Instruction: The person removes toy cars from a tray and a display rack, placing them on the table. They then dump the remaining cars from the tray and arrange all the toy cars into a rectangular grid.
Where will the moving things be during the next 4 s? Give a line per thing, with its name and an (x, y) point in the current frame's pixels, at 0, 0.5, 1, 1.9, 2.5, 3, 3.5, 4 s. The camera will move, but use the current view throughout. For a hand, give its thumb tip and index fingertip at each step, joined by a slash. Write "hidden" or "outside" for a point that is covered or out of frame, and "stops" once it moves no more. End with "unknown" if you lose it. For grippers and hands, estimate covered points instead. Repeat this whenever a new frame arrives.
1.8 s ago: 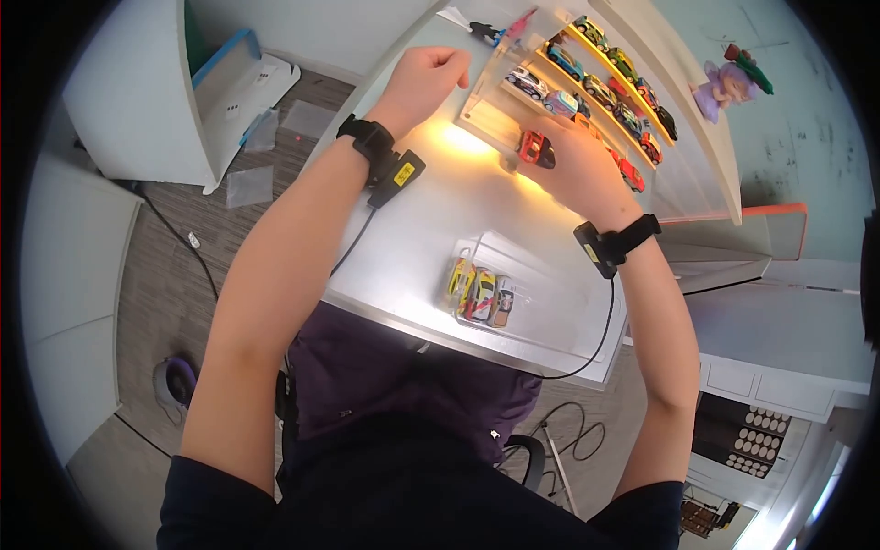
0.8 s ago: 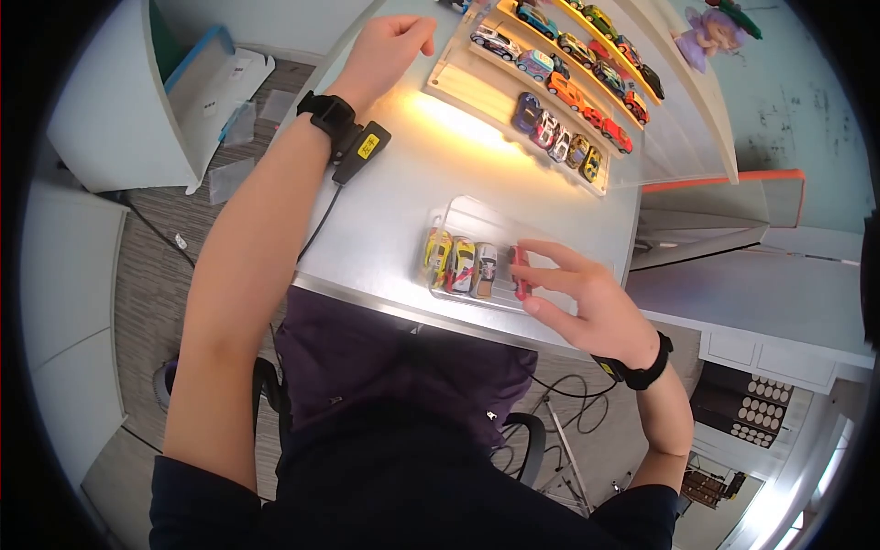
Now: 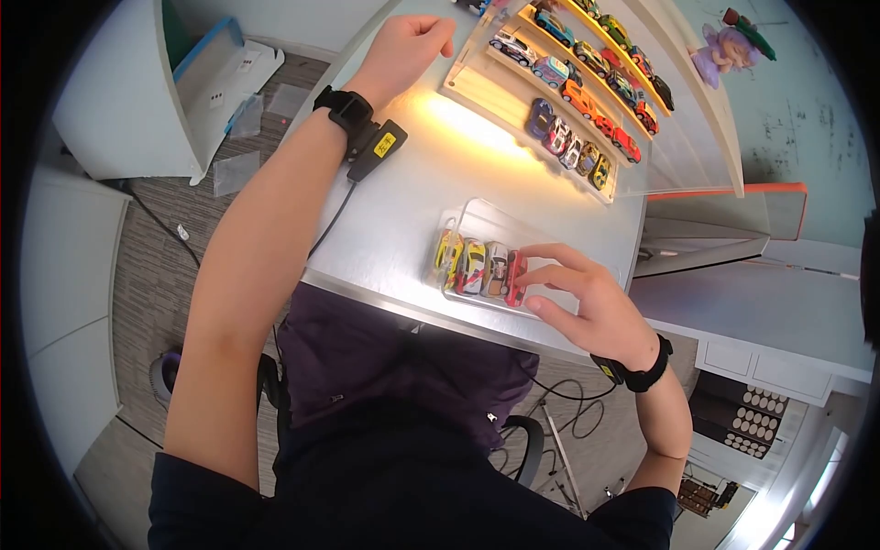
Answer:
dark blue toy car: (540, 118) (540, 118) (540, 118) (538, 118) (541, 125) (563, 285) (536, 288) (539, 284)
right hand: (528, 305)/(526, 288) (521, 307)/(517, 291) (522, 310)/(520, 285) (537, 140)/(540, 105) (539, 154)/(542, 117) (570, 319)/(564, 277) (551, 317)/(539, 274) (567, 152)/(577, 129)

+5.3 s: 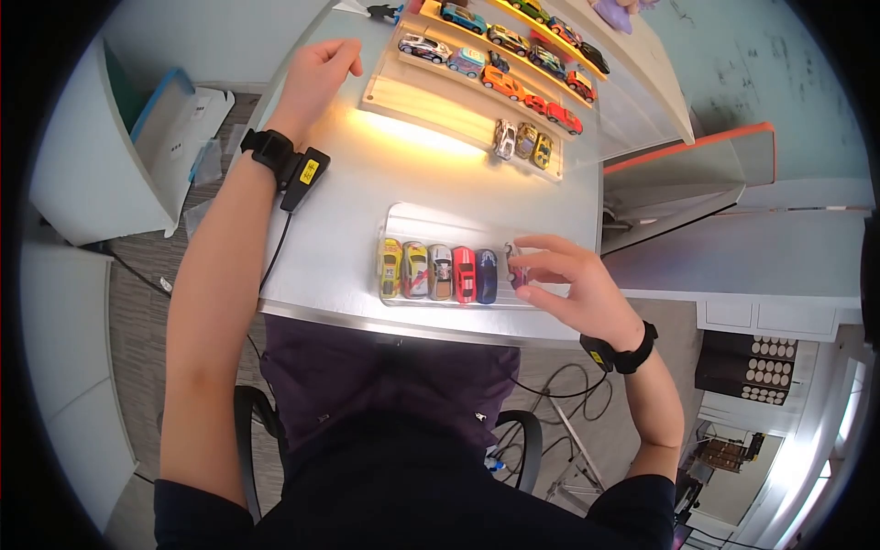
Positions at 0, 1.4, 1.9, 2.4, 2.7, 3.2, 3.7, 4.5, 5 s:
white and black toy car: (505, 139) (505, 139) (505, 139) (505, 139) (505, 139) (505, 139) (505, 139) (505, 139) (524, 138)
right hand: (522, 296)/(515, 268) (511, 303)/(502, 263) (524, 300)/(508, 259) (446, 291)/(416, 261) (483, 279)/(440, 261) (516, 274)/(477, 259) (538, 279)/(505, 271) (525, 156)/(528, 126) (521, 167)/(526, 119)

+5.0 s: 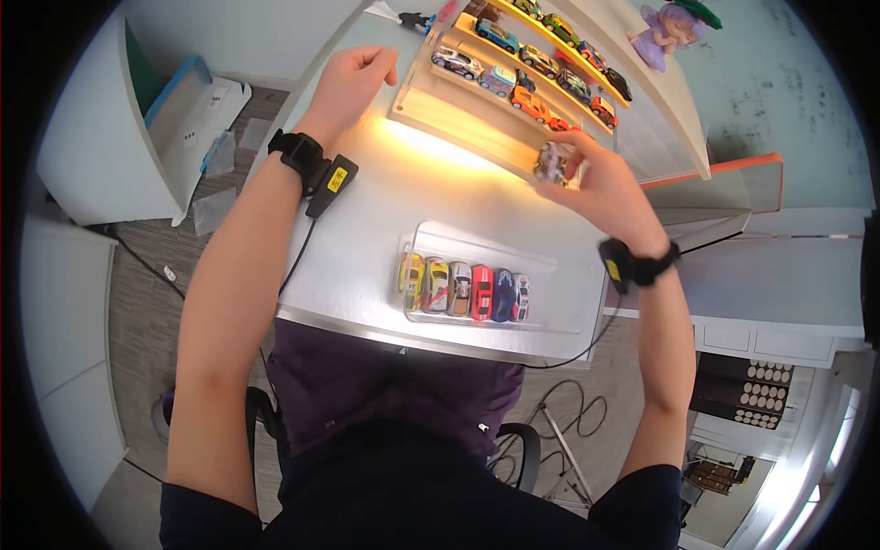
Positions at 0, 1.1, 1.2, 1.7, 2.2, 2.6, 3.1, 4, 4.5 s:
white and black toy car: (550, 162) (540, 297) stops
gold patterned toy car: (548, 164) (548, 164) (548, 164) (548, 164) (550, 158) (592, 238) (562, 296) (555, 300) (556, 302)
right hand: (545, 191)/(552, 144) (542, 311)/(536, 277) (547, 305)/(537, 278) (579, 210)/(587, 200) (540, 171)/(557, 153) (589, 266)/(599, 226) (559, 317)/(569, 287) (560, 307)/(551, 281) (551, 296)/(546, 277)

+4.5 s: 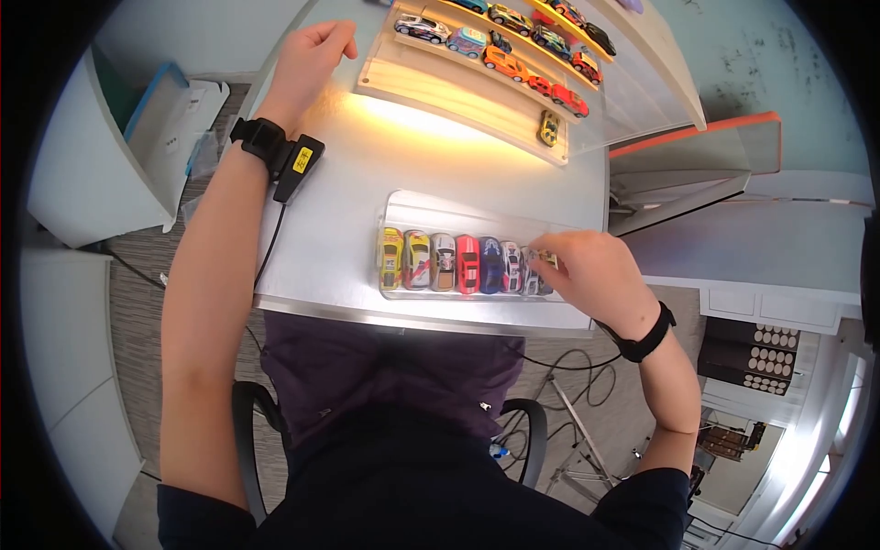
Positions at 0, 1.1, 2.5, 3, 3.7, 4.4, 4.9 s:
right hand: (542, 263)/(535, 243) (494, 260)/(455, 247) (559, 262)/(532, 250) (499, 263)/(461, 247) (507, 266)/(475, 253) (553, 270)/(521, 258) (573, 247)/(562, 242)

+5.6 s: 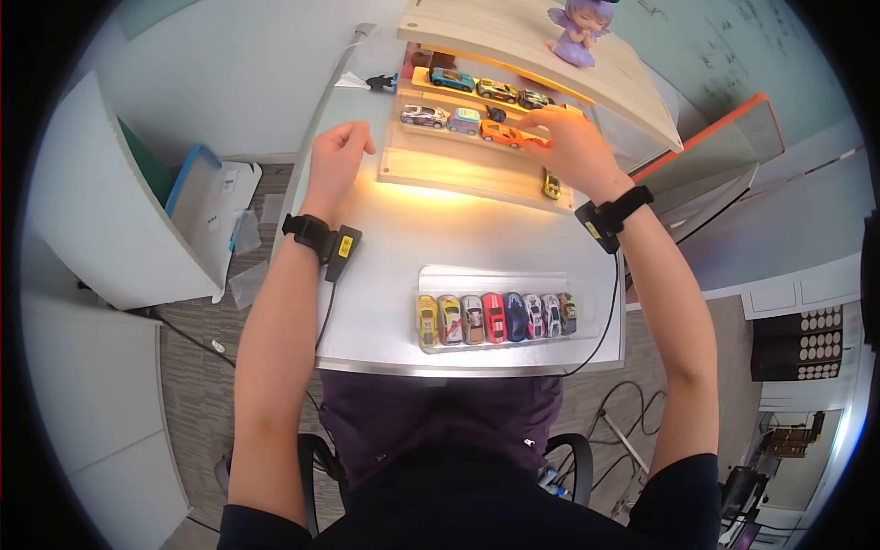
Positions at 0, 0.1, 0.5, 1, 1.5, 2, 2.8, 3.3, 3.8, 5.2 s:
orange toy car: (503, 135) (504, 133) (513, 148) (439, 293) (437, 286) (434, 286) (443, 279) stops
white and purple toy race car: (425, 115) (425, 115) (425, 115) (425, 115) (425, 115) (425, 115) (425, 115) (426, 115) (446, 129) (488, 282)
right hand: (526, 145)/(528, 128) (509, 143)/(511, 126) (513, 162)/(522, 146) (458, 305)/(456, 294) (458, 301)/(448, 286) (461, 299)/(451, 287) (465, 272)/(461, 254) (432, 127)/(429, 108) (451, 140)/(448, 116) (519, 302)/(506, 289)

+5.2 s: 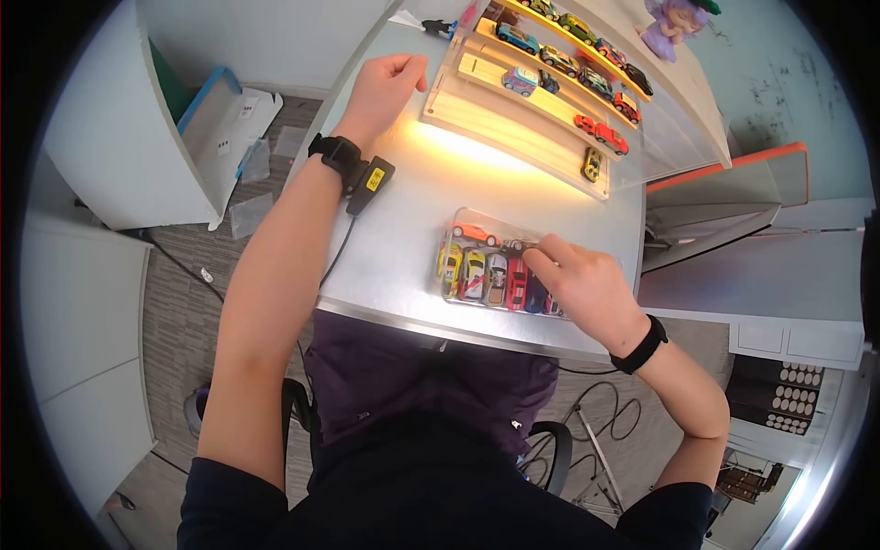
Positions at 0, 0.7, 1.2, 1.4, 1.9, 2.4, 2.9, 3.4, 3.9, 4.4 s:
red, black and white toy car: (626, 107) (626, 107) (627, 104) (626, 104) (634, 188) (593, 267) (570, 261) (560, 256) stops
right hand: (547, 275)/(537, 259) (621, 130)/(623, 118) (632, 110)/(633, 92) (625, 112)/(628, 93) (639, 186)/(634, 161) (587, 276)/(575, 250) (583, 280)/(572, 264) (572, 276)/(565, 264) (579, 281)/(576, 273) (581, 281)/(580, 274)

